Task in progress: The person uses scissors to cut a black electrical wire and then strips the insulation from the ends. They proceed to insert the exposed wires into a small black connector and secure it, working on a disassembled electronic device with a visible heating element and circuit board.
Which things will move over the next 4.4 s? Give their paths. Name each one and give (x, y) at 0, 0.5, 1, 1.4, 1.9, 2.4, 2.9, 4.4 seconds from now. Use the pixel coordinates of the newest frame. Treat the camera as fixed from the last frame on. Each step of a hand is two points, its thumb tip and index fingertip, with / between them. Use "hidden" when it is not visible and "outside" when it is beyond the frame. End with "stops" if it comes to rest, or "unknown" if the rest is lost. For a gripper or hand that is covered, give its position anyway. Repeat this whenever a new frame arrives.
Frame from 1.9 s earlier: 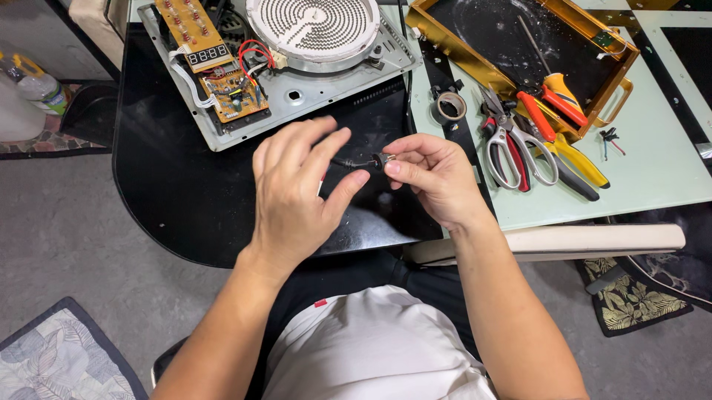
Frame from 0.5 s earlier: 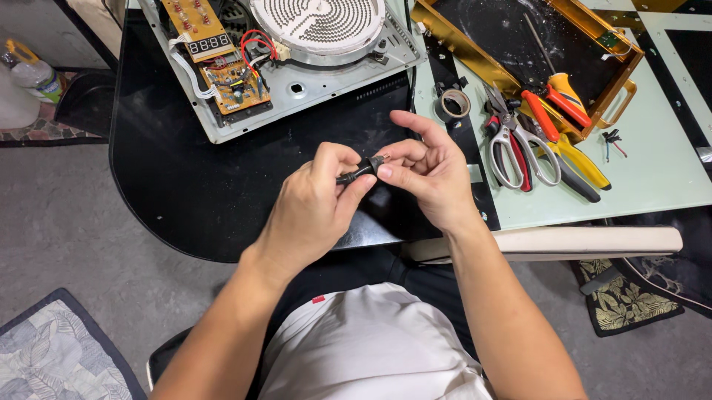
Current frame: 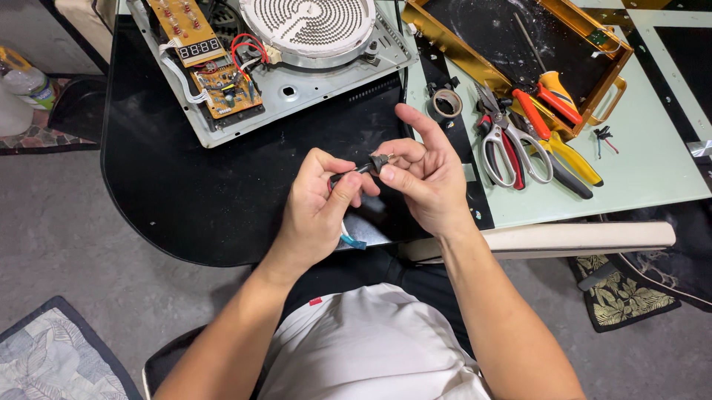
left hand: (357, 176)/(353, 170) (372, 183)/(361, 173) (362, 185)/(364, 166) (356, 169)/(357, 166) (349, 167)/(368, 175) (360, 170)/(353, 168) (356, 165)/(369, 175) (358, 169)/(369, 196)
right hand: (385, 173)/(400, 108) (395, 165)/(392, 112) (390, 164)/(372, 150) (380, 174)/(375, 146) (382, 172)/(369, 147) (374, 170)/(363, 163) (373, 173)/(363, 162) (390, 174)/(374, 162)

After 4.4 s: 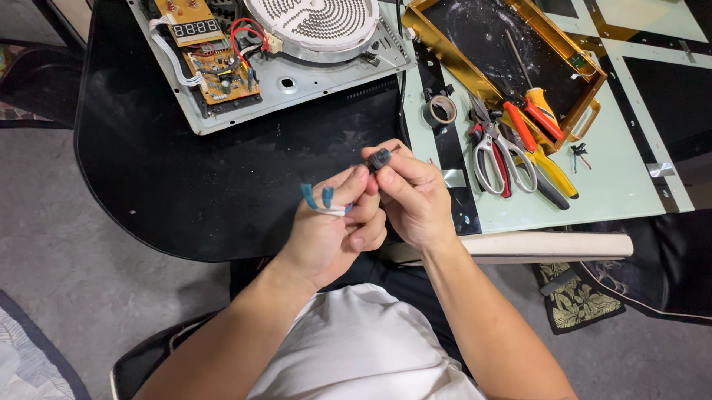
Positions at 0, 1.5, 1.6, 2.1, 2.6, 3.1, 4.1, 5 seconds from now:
left hand: (355, 166)/(365, 195) (368, 167)/(370, 194) (368, 164)/(368, 173) (367, 174)/(372, 174) (365, 166)/(370, 150) (358, 169)/(362, 155) (360, 169)/(361, 158) (358, 168)/(354, 164)
right hand: (386, 175)/(369, 160) (390, 150)/(373, 158) (392, 151)/(374, 158) (395, 153)/(371, 153) (394, 156)/(373, 158) (386, 163)/(361, 163) (380, 164)/(361, 161) (378, 163)/(354, 165)

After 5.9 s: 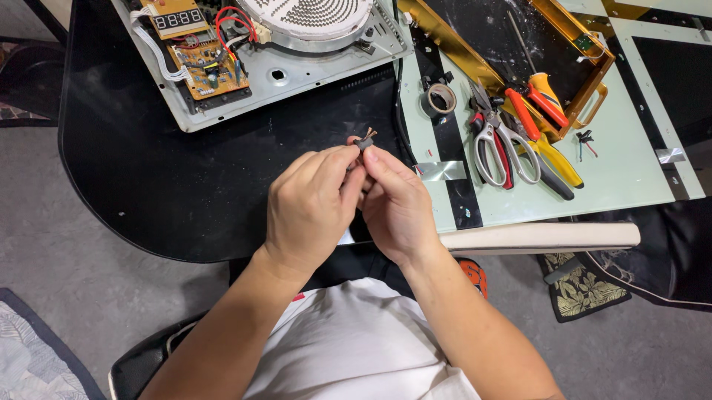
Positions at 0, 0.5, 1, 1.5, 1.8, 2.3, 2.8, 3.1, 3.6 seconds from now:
short black cable with strain relief and blue terminals: (360, 148) (360, 144) (338, 129) (349, 141) (354, 146) (366, 151) (361, 150) (349, 151) (349, 153)
left hand: (359, 164)/(355, 149) (363, 162)/(357, 115) (332, 145)/(324, 117) (320, 129)/(339, 122) (328, 138)/(346, 133) (345, 151)/(361, 142) (340, 153)/(350, 130) (325, 146)/(339, 130) (326, 153)/(345, 137)
right hand: (377, 154)/(353, 147) (371, 147)/(359, 128) (351, 159)/(356, 130) (349, 152)/(359, 139) (354, 151)/(363, 144) (365, 153)/(372, 151) (355, 157)/(367, 145) (347, 162)/(358, 143) (348, 162)/(358, 148)

